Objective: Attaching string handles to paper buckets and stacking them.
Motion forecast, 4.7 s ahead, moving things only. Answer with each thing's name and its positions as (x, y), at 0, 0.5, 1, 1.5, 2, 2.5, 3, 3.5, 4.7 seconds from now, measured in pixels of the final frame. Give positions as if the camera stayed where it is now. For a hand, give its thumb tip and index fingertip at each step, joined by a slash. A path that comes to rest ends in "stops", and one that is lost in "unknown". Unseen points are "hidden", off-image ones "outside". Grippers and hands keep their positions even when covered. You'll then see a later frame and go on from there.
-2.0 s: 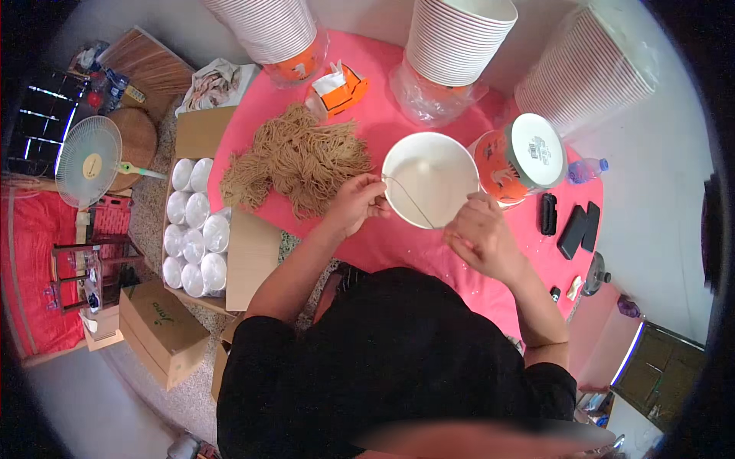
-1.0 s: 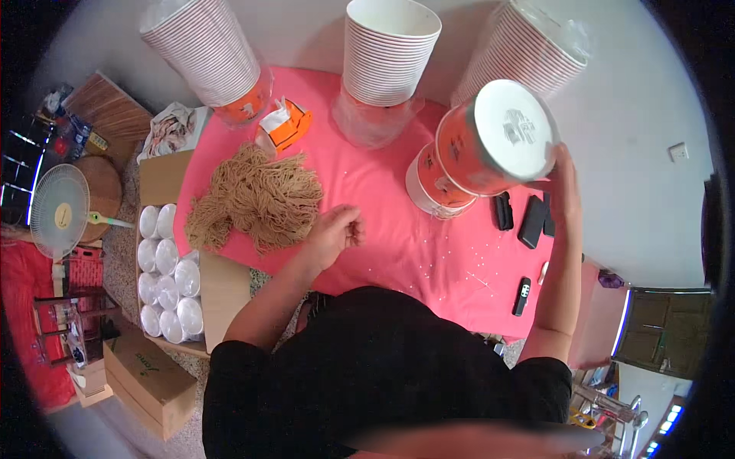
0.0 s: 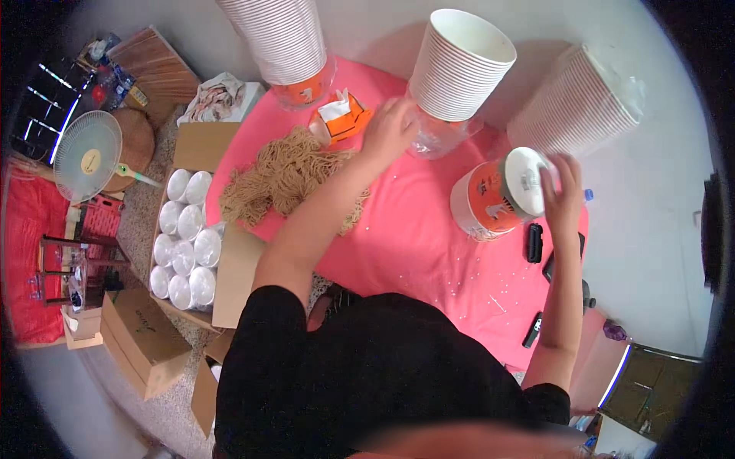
orange printed paper bucket: (472, 39) (463, 52) (484, 15) (514, 3) (430, 205) (426, 225) (435, 234) (439, 232) (447, 245)
piece of tan twine: hidden hidden hidden hidden hidden hidden (428, 207) (431, 230) (423, 238)
left hand: (416, 124)/(412, 103) (473, 108)/(410, 56) (464, 101)/(412, 53) (377, 128)/(364, 103) (361, 176)/(361, 173) (365, 167)/(366, 168) (433, 206)/(432, 202) (428, 232)/(426, 230) (418, 245)/(412, 242)
right hand: (547, 170)/(553, 157) (458, 88)/(459, 85) (494, 42)/(495, 37) (579, 25)/(582, 12) (485, 214)/(480, 215) (468, 230)/(464, 225) (456, 228)/(456, 220) (453, 226)/(452, 219) (426, 244)/(421, 241)

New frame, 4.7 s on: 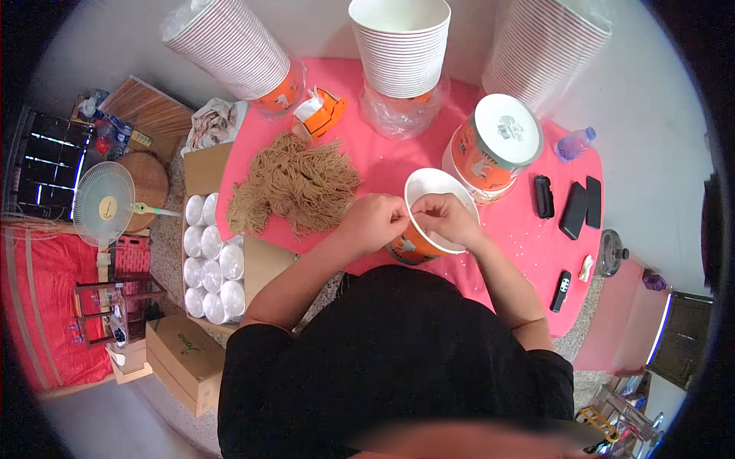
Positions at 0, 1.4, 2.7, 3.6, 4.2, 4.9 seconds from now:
orange printed paper bucket: (434, 215) (433, 208) (434, 224) (410, 224) (411, 222) (434, 195)
piece of tan twine: (410, 212) (419, 214) (416, 226) (425, 200) (390, 209) (394, 192)
left hand: (405, 221)/(399, 219) (409, 216)/(406, 213) (394, 231)/(407, 211) (366, 176)/(378, 173) (347, 203)/(359, 200) (391, 195)/(377, 169)
right hand: (416, 218)/(410, 216) (422, 230)/(419, 220) (428, 229)/(426, 226) (581, 196)/(576, 193) (587, 203)/(578, 202) (494, 210)/(488, 212)

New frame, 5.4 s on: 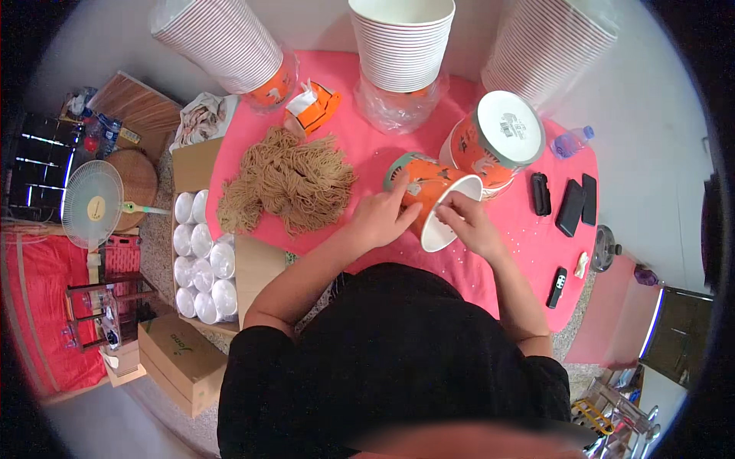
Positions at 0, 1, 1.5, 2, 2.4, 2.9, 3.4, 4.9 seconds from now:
orange printed paper bucket: (434, 200) (436, 222) (443, 229) (443, 223) (445, 238) (441, 210) (429, 206) (429, 206)
piece of tan twine: (420, 182) (387, 207) (392, 200) (405, 212) (417, 206) (409, 202) (407, 206) (394, 206)
left hand: (418, 210)/(404, 176) (367, 206)/(384, 205) (373, 192)/(376, 188) (396, 199)/(403, 201) (412, 213)/(412, 205) (395, 193)/(404, 198) (394, 210)/(393, 203) (390, 200)/(391, 199)
right hand: (441, 210)/(442, 215) (511, 207)/(517, 189) (415, 214)/(418, 213) (422, 220)/(423, 215) (419, 195)/(424, 191) (415, 215)/(419, 202) (432, 210)/(431, 206) (399, 209)/(401, 205)

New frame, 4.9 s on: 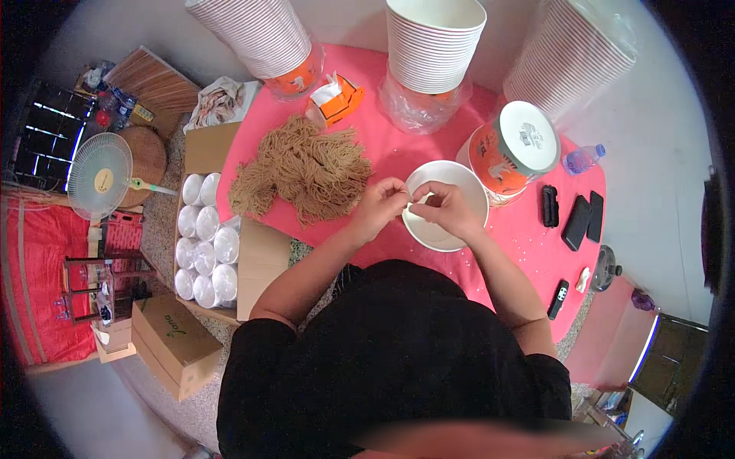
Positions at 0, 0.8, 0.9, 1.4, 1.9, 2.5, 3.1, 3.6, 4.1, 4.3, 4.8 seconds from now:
orange printed paper bucket: (444, 205) (446, 210) (445, 210) (446, 207) (446, 207) (447, 212) (446, 212) (450, 213) (428, 195) stops
piece of tan twine: (410, 203) (414, 200) (414, 200) (416, 199) (418, 205) (418, 196) (416, 195) (427, 186) (427, 152) (426, 152) (442, 146)
left hand: (407, 196)/(408, 195) (406, 198)/(410, 197) (407, 195)/(411, 192) (402, 205)/(400, 202) (409, 206)/(407, 202) (408, 199)/(408, 196) (411, 199)/(411, 196) (405, 203)/(404, 196) (394, 182)/(395, 172) (429, 185)/(434, 177) (401, 203)/(412, 213)
right hand: (415, 206)/(417, 203) (420, 199)/(420, 198) (420, 198)/(420, 197) (433, 202)/(436, 203) (432, 209)/(434, 204) (433, 197)/(438, 191) (427, 199)/(434, 193) (449, 180)/(453, 176) (455, 154)/(446, 148) (443, 143)/(433, 139) (476, 143)/(481, 122)

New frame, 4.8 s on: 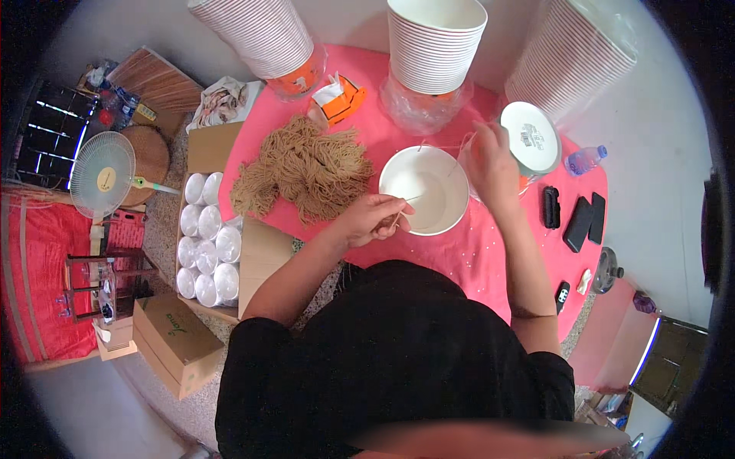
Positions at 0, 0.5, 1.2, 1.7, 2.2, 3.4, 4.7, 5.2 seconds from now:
orange printed paper bucket: (424, 190) (424, 190) (437, 186) (441, 184) (441, 185) (436, 184) (431, 188) (431, 189)
piece of tan twine: (442, 147) (446, 158) (466, 143) (473, 136) (476, 133) (390, 194) (411, 194) (410, 202)
left hand: (401, 203)/(412, 213) (408, 197)/(419, 208) (409, 230)/(415, 225) (408, 231)/(415, 223) (407, 227)/(410, 220) (359, 163)/(367, 166) (401, 195)/(405, 205) (404, 206)/(406, 207)
right hand: (476, 143)/(481, 123) (426, 206)/(421, 200) (446, 220)/(446, 218) (435, 226)/(437, 223) (432, 228)/(428, 224) (422, 224)/(414, 211) (415, 214)/(412, 205) (416, 202)/(416, 204)

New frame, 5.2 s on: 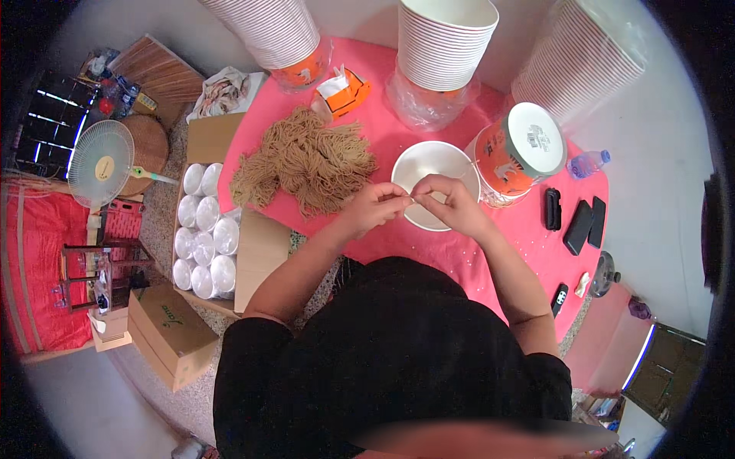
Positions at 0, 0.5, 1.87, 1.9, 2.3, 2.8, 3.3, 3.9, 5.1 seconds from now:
left hand: (407, 202)/(409, 204) (411, 206)/(406, 207) (402, 195)/(402, 199) (401, 194)/(402, 198) (402, 192)/(400, 201) (407, 193)/(409, 198) (407, 199)/(411, 202) (407, 206)/(404, 203) (399, 202)/(394, 197)
right hand: (420, 198)/(420, 200) (411, 199)/(410, 201) (411, 205)/(413, 202) (411, 204)/(412, 202) (418, 201)/(417, 196) (420, 196)/(420, 197) (420, 200)/(421, 202) (423, 207)/(422, 207) (421, 211)/(422, 216)

